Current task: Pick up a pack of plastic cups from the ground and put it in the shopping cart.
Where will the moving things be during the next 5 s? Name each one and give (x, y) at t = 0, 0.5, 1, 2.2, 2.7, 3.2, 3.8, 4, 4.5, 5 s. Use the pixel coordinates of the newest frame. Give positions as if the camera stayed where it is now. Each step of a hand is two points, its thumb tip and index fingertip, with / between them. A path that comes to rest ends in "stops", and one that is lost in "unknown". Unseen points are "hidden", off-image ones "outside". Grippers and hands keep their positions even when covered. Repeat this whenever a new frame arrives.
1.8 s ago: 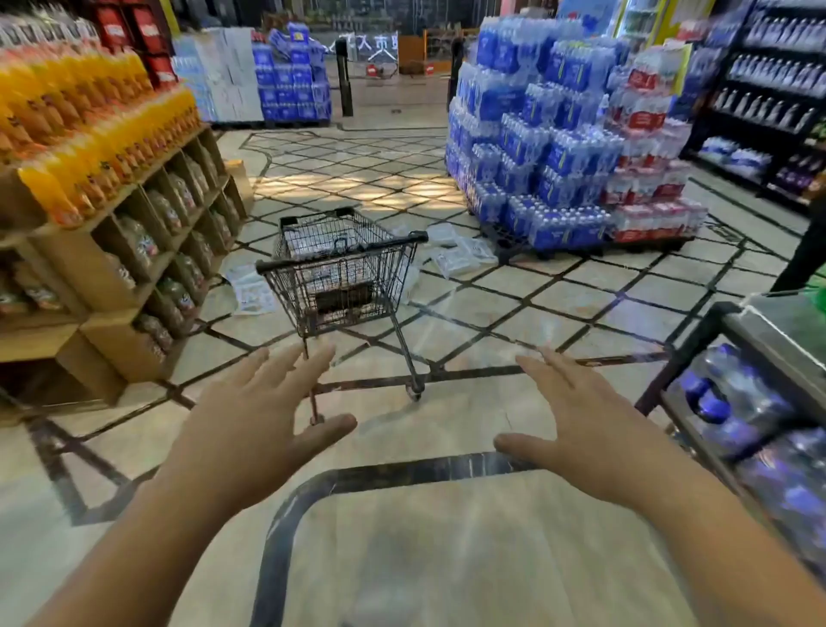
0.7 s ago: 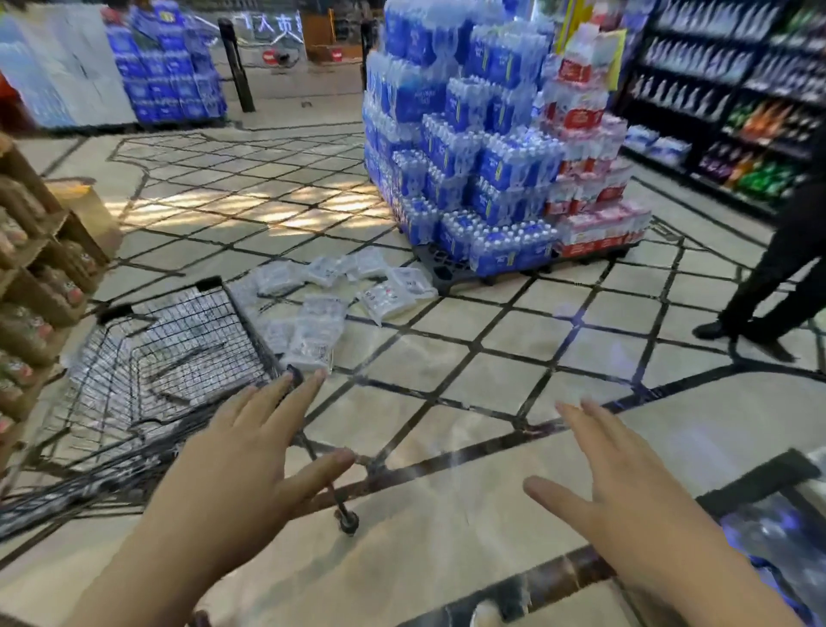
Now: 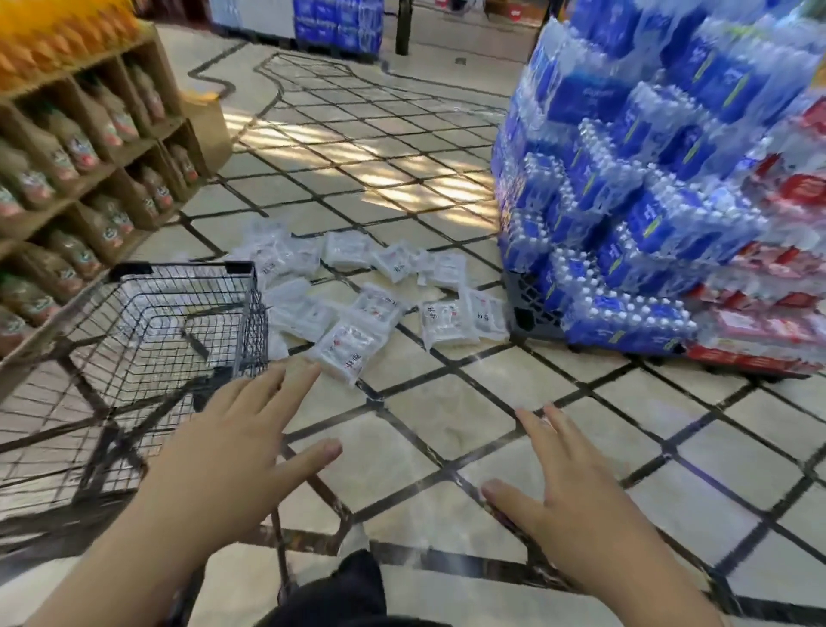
clear pack of plastic cups: (346, 349) (346, 349) (346, 349) (346, 349) (346, 349) (345, 348) (339, 315) (325, 264) (287, 207) (211, 336)
left hand: (335, 448)/(319, 355) (440, 196)/(419, 166) (426, 147)/(386, 140) (319, 157)/(288, 173) (322, 311)/(306, 318) (342, 357)/(320, 365) (332, 317)/(309, 327) (319, 259)/(291, 267) (293, 195)/(256, 204) (215, 331)/(154, 363)
right hand: (485, 472)/(520, 397) (531, 250)/(553, 223) (478, 161)/(474, 138) (356, 179)/(344, 173) (352, 299)/(345, 288) (360, 339)/(353, 324) (350, 297)/(344, 285) (340, 242)/(332, 229) (312, 164)/(290, 145) (237, 268)/(202, 249)

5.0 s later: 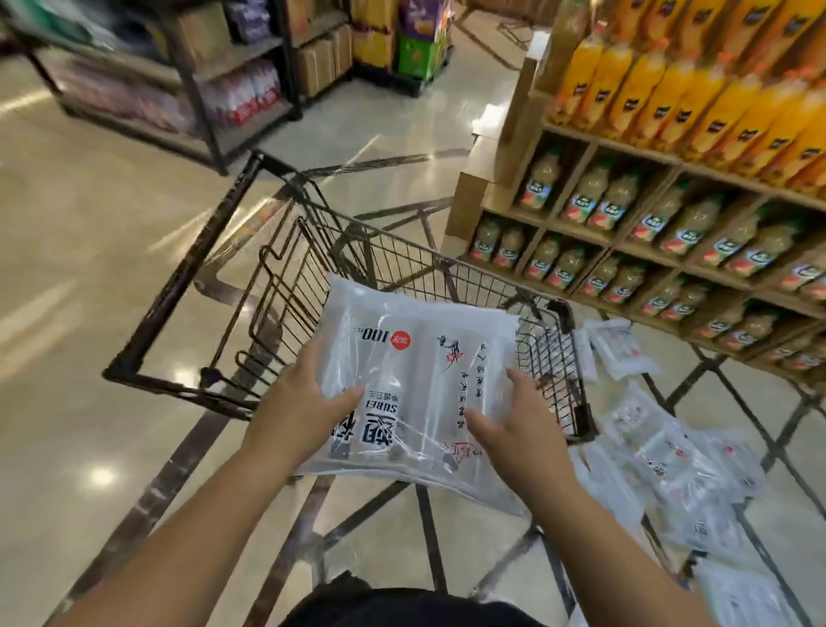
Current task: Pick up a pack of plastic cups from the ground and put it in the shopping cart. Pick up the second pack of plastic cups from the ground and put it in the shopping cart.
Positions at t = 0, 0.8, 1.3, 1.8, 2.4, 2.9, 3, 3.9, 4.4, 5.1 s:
clear pack of plastic cups: (413, 388) (403, 354) (410, 382) (407, 373) (405, 352) stops
left hand: (361, 386)/(325, 332) (379, 327)/(349, 300) (387, 361)/(365, 342) (397, 346)/(384, 314) (406, 334)/(403, 278) (491, 438)/(519, 377) (521, 461)/(557, 401) outside outside outside
right hand: (470, 409)/(507, 366) (448, 331)/(468, 308) (438, 369)/(456, 353) (442, 368)/(454, 347) (471, 371)/(500, 333) (561, 535)/(628, 511) (588, 590)/(666, 580) outside outside outside

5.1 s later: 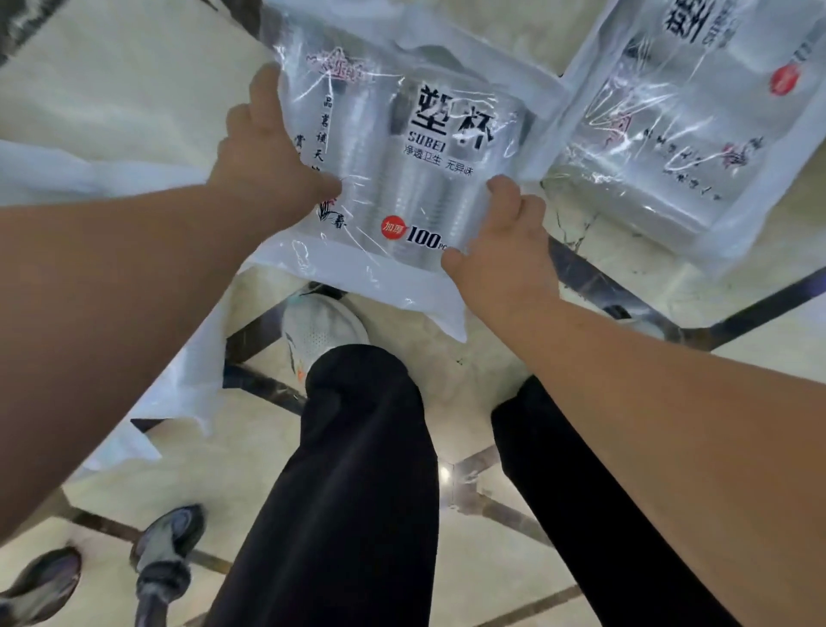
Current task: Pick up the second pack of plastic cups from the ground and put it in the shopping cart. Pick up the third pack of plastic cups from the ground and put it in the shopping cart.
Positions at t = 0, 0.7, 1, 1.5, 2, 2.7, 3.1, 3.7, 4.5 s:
clear pack of plastic cups: (394, 162) hidden hidden hidden hidden hidden outside outside outside

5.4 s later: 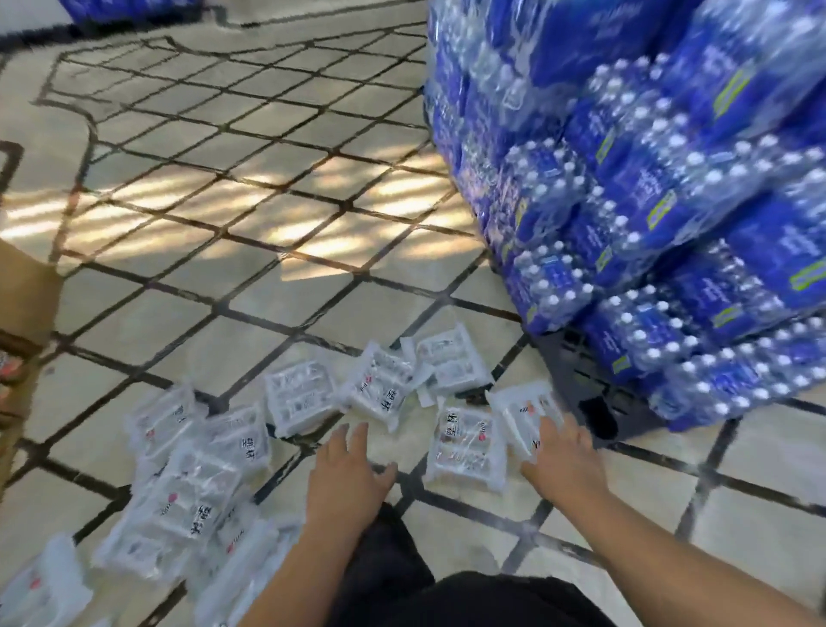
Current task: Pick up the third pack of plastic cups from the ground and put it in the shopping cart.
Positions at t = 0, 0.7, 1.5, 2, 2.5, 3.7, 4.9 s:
clear pack of plastic cups: (466, 443) (466, 443) (456, 443) (410, 376) (342, 313) outside outside
left hand: (393, 460)/(362, 419) (433, 413)/(420, 397) (442, 453)/(429, 429) (390, 391)/(362, 362) (314, 349)/(251, 327) unknown
right hand: (520, 462)/(544, 417) (481, 453)/(496, 439) (470, 466)/(490, 458) (439, 394)/(464, 373) (384, 331)/(404, 291) outside outside

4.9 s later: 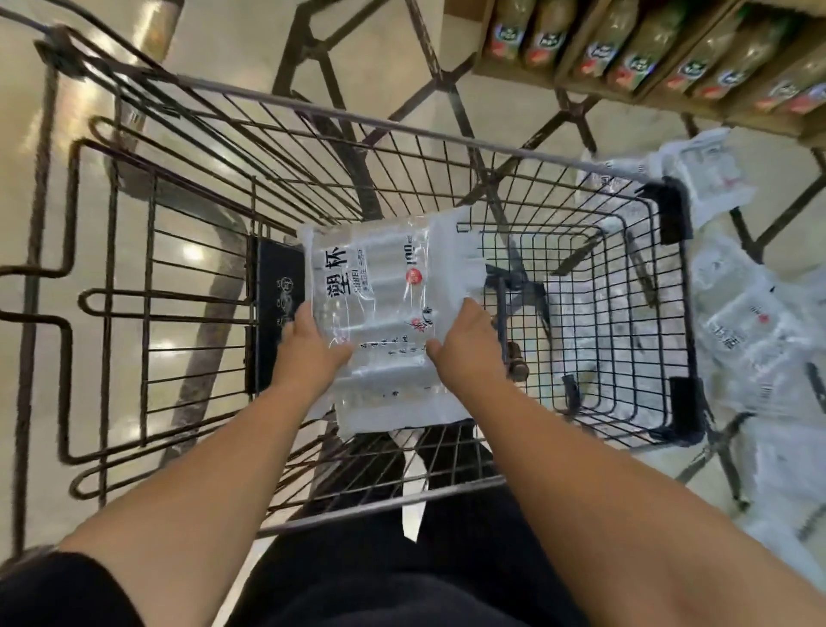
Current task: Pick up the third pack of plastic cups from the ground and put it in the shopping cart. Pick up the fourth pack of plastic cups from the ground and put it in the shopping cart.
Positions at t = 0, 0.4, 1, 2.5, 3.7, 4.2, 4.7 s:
black wire shopping cart: (394, 310) (394, 310) (395, 366) outside outside outside (676, 351)
clear pack of plastic cups: (385, 297) (394, 321) stops
left hand: (351, 347)/(310, 307) (353, 467)/(334, 422) (343, 581)/(329, 526) outside outside outside outside
right hand: (431, 341)/(467, 305) (492, 407)/(507, 370) (478, 528)/(497, 515) outside outside outside outside

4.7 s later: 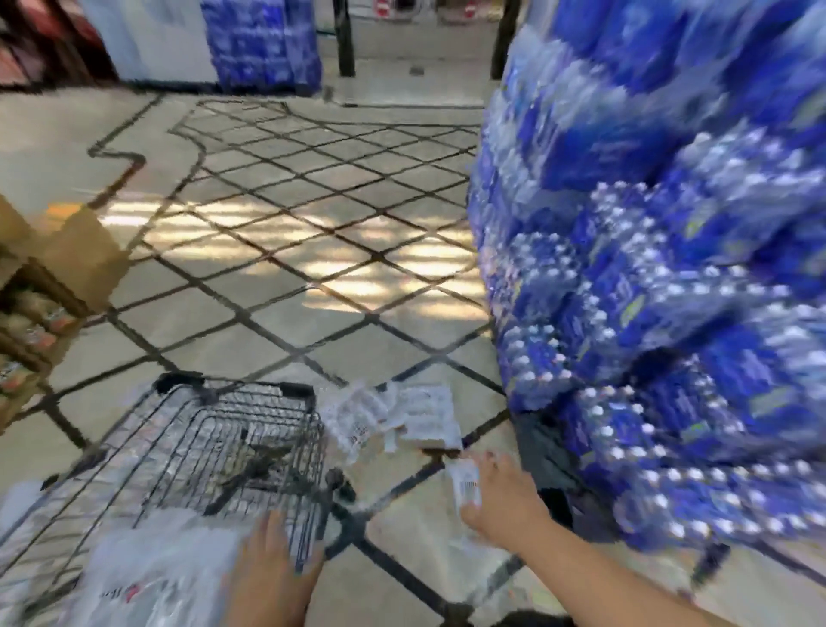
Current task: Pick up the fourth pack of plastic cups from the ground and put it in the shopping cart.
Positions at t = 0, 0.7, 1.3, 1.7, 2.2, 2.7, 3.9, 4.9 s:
clear pack of plastic cups: (470, 494) (470, 494) (470, 494) (483, 497) (465, 494) (493, 486) (75, 617) outside
left hand: (320, 543)/(279, 504) (563, 465)/(517, 432) (485, 491)/(466, 472) (475, 510)/(455, 484) (458, 508)/(437, 480) (479, 488)/(449, 453) outside outside
right hand: (460, 506)/(472, 453) (651, 507)/(674, 480) (536, 514)/(551, 498) (502, 528)/(513, 510) (490, 523)/(508, 494) (520, 522)/(541, 475) (152, 575)/(126, 494) (224, 519)/(206, 498)

